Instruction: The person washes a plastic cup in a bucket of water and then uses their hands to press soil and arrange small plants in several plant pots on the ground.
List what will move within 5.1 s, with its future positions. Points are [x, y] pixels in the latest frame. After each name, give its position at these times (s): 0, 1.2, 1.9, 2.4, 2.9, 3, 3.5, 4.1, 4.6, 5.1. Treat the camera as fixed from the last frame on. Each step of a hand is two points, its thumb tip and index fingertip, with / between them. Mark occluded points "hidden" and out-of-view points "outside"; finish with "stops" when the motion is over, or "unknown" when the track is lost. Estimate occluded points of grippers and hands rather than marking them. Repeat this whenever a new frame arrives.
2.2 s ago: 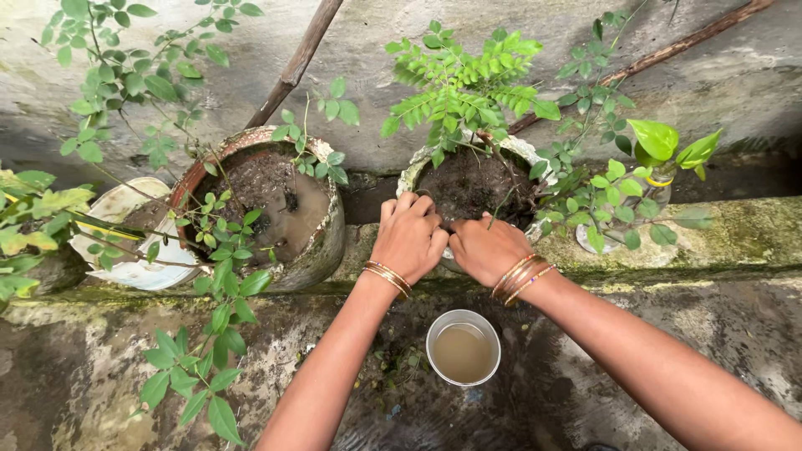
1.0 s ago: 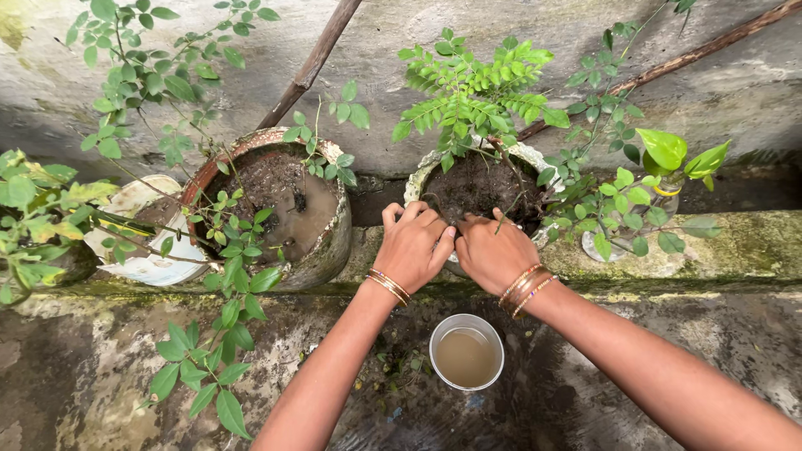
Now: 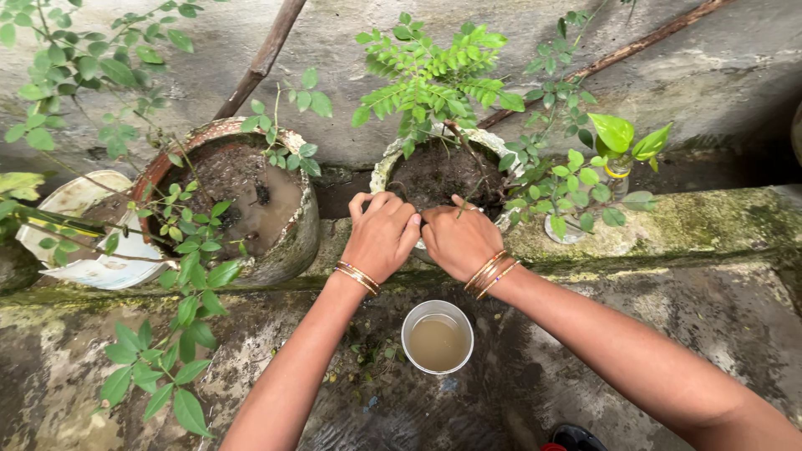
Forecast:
left hand: [417, 220]/[409, 223] [412, 220]/[411, 200] [427, 219]/[431, 208] [440, 222]/[439, 207] [443, 187]/[441, 191] [440, 182]/[442, 185] [443, 184]/[450, 178] [441, 195]/[452, 182] stops
right hand: [425, 223]/[440, 236] [448, 248]/[434, 218] [468, 278]/[462, 267] [532, 276]/[517, 267] [611, 118]/[611, 113] [573, 111]/[571, 107] [498, 151]/[488, 143] [479, 163]/[469, 159] [484, 180]/[474, 176] [492, 180]/[484, 177]

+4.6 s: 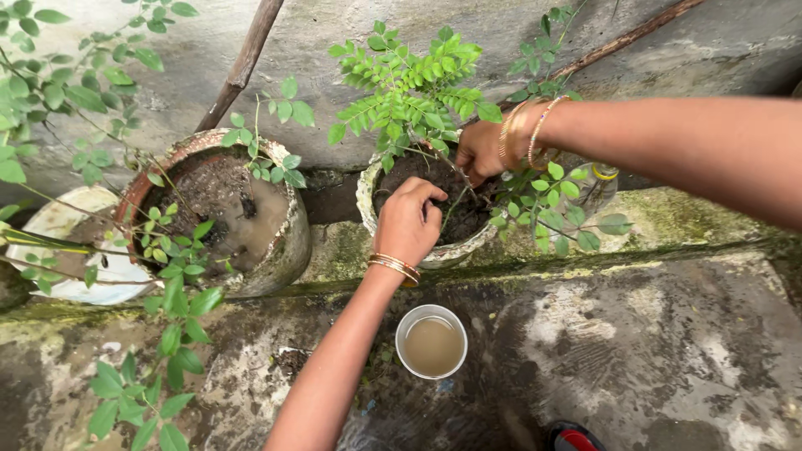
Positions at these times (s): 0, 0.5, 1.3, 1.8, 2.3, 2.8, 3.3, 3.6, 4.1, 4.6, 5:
left hand: [430, 206]/[441, 199] [435, 207]/[445, 193] [431, 212]/[442, 191] [419, 208]/[429, 186] [419, 209]/[432, 195] [424, 207]/[436, 204] [422, 206]/[434, 208] [421, 206]/[431, 212] [424, 209]/[434, 217] [428, 212]/[437, 215] [445, 224]/[451, 211]
right hand: [475, 185]/[466, 180] [484, 184]/[476, 181] [483, 178]/[466, 179] [488, 156]/[463, 160] [486, 178]/[475, 181] [487, 180]/[455, 208] [481, 172]/[446, 186] [482, 175]/[444, 192] [480, 183]/[452, 205] [471, 197]/[455, 213] [483, 188]/[459, 206]

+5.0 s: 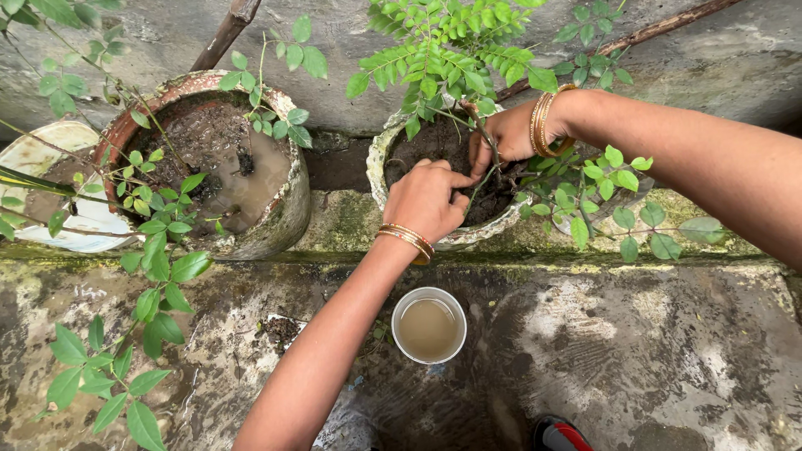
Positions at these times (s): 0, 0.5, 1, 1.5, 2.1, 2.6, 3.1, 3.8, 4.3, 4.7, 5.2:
left hand: [462, 200]/[469, 186] [459, 199]/[458, 199] [457, 200]/[472, 177] [455, 205]/[485, 181] [447, 201]/[473, 189] [447, 205]/[463, 200] [449, 220]/[456, 210] [461, 219]/[451, 207] [457, 221]/[447, 208] [445, 212]/[444, 200] [439, 155]/[434, 166]
right hand: [504, 165]/[474, 181] [494, 166]/[474, 173] [490, 160]/[476, 161] [507, 156]/[483, 160] [502, 170]/[500, 174] [506, 177]/[477, 184] [505, 171]/[476, 177] [499, 160]/[481, 172] [501, 153]/[476, 167] [493, 159]/[473, 170] [484, 128]/[478, 135]

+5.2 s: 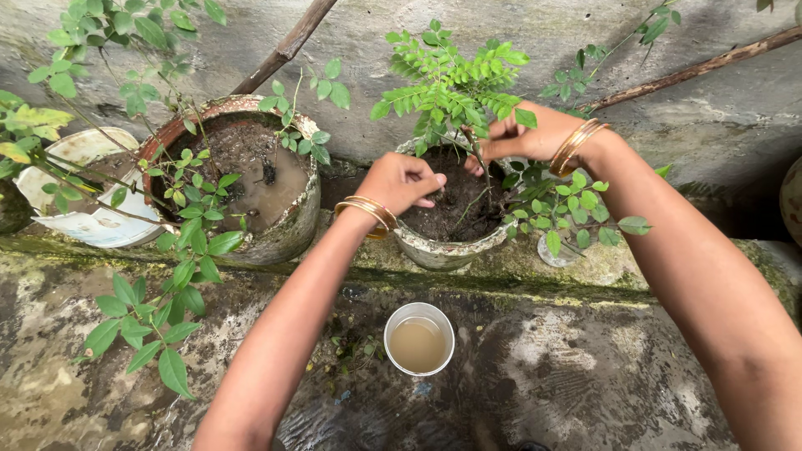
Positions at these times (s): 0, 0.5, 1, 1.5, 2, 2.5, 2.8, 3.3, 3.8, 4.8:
small dark clump of soil and plant debris: hidden hidden hidden hidden hidden hidden [383, 205] [366, 218] [385, 216] [385, 220]
left hand: [443, 180]/[438, 190] [435, 180]/[435, 173] [432, 189]/[433, 183] [422, 186]/[426, 179] [406, 205]/[405, 197] [402, 226]/[411, 214] [369, 223]/[376, 208] [351, 229]/[355, 210] [367, 231]/[374, 203] [373, 231]/[371, 205]
right hand: [484, 159]/[478, 166] [485, 152]/[489, 141] [517, 146]/[528, 146] [521, 136]/[518, 148] [498, 222]/[480, 218] [457, 284]/[450, 247] [434, 297]/[409, 225] [423, 289]/[402, 218] [411, 256]/[392, 206] [402, 230]/[396, 211]

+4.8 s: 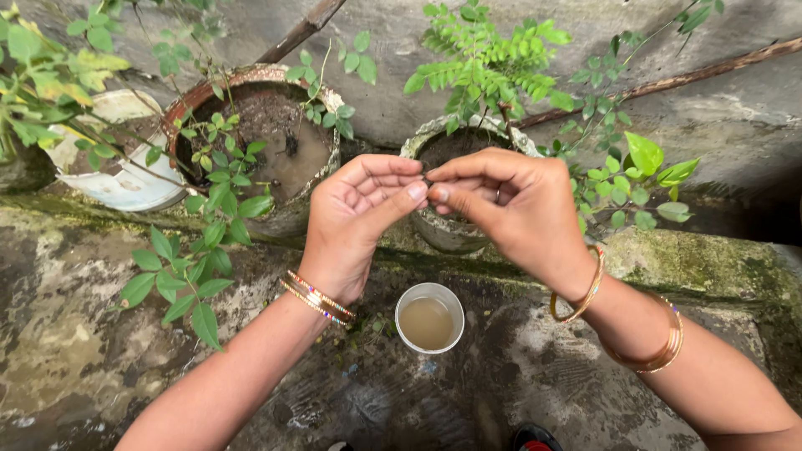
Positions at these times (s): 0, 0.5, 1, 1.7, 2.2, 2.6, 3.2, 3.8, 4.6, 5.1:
small dark clump of soil and plant debris: [426, 182] [434, 184] [428, 181] [408, 221] [384, 250] [397, 228] [396, 227] [402, 214] [441, 223] hidden
left hand: [414, 192]/[411, 168] [417, 188]/[416, 168] [417, 191]/[412, 161] [398, 228]/[398, 208] [378, 259]/[371, 232] [392, 249]/[379, 213] [394, 242]/[373, 192] [383, 232]/[359, 178] [400, 196]/[403, 178] [438, 187]/[447, 179]
right hand: [444, 192]/[438, 173] [441, 201]/[436, 168] [447, 196]/[437, 176] [425, 228]/[419, 211] [398, 256]/[393, 239] [418, 230]/[407, 210] [416, 226]/[407, 216] [420, 214]/[410, 207] [455, 239]/[443, 220] [481, 228]/[471, 182]

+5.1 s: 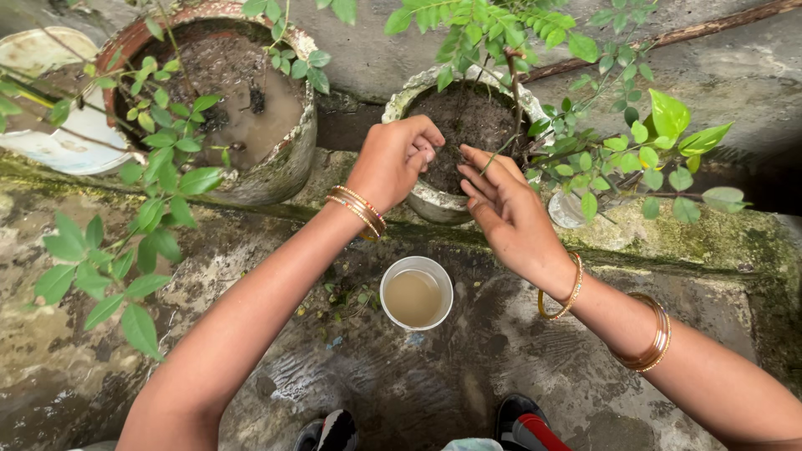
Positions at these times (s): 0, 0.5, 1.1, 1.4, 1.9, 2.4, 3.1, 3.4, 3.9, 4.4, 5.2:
small dark clump of soil and plant debris: hidden hidden hidden hidden hidden [405, 169] [289, 259] [260, 274] [260, 283] [267, 286] hidden
left hand: [426, 152]/[436, 144] [425, 150]/[441, 144] [432, 160]/[435, 141] [434, 168]/[437, 151] [430, 169]/[427, 154] [415, 190]/[414, 145] [287, 264]/[289, 248] [249, 270]/[254, 261] [253, 281]/[257, 273] [264, 286]/[262, 280] [252, 268]/[254, 263]
right hand: [474, 203]/[465, 148] [477, 206]/[468, 143] [478, 207]/[466, 145] [470, 200]/[460, 140] [466, 198]/[455, 144] [428, 195]/[416, 168] [298, 261]/[298, 252] [269, 270]/[266, 264] [267, 284]/[264, 282] stops

